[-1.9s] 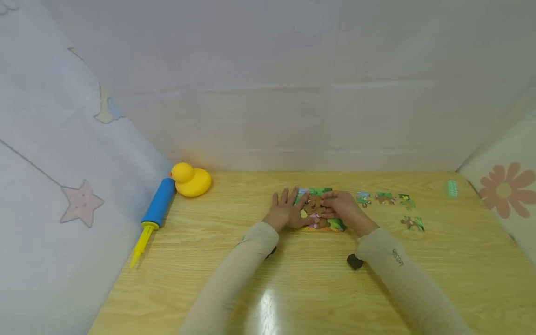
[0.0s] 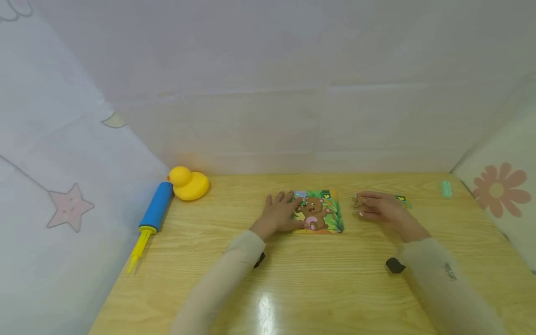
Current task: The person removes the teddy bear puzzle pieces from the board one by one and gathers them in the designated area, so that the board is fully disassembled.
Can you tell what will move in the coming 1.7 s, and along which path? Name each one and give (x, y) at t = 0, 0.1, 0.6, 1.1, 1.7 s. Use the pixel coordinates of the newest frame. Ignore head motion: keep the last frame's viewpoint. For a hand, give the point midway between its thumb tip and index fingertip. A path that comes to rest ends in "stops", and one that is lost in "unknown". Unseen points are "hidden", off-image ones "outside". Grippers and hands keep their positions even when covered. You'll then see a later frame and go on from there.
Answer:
brown bear-face center puzzle piece: (358, 204) (364, 205) (383, 212) (387, 214) (391, 219)
right hand: (354, 197) (358, 197) (380, 205) (385, 208) unknown

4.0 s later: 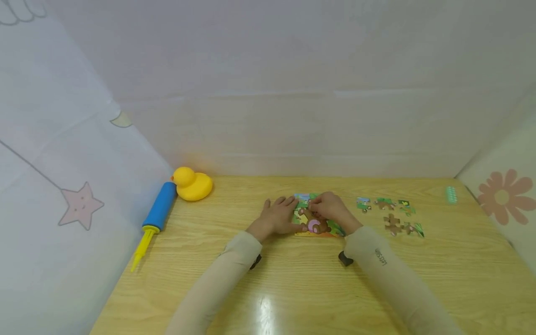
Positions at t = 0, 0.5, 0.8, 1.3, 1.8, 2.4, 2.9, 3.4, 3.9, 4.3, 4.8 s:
puzzle piece with bear paw and pale edge: (303, 213) (305, 211) (313, 208) (337, 208) (361, 217) (369, 221) stops
right hand: (302, 207) (304, 205) (314, 200) (338, 202) (359, 208) (372, 211) (375, 208) (353, 212) (337, 215) (335, 217) (333, 217)

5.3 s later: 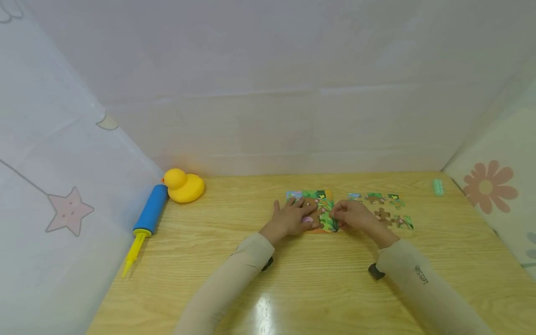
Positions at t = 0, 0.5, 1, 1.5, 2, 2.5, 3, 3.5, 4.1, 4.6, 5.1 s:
green leafy corner puzzle piece: (329, 222) (330, 220) (357, 218) (390, 226) (401, 236) (408, 240) stops
right hand: (325, 214) (328, 211) (355, 211) (386, 219) (397, 230) (407, 232) (415, 227) (398, 209) (353, 199) (329, 206) (314, 213)

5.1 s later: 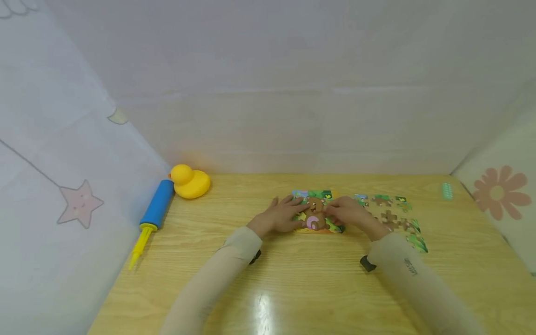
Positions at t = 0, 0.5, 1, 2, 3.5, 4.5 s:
pink and brown bear-belly puzzle piece: (316, 223) (315, 223) (317, 223) (346, 221) (394, 240) (393, 243)
right hand: (320, 214) (317, 214) (316, 215) (345, 213) (397, 229) unknown

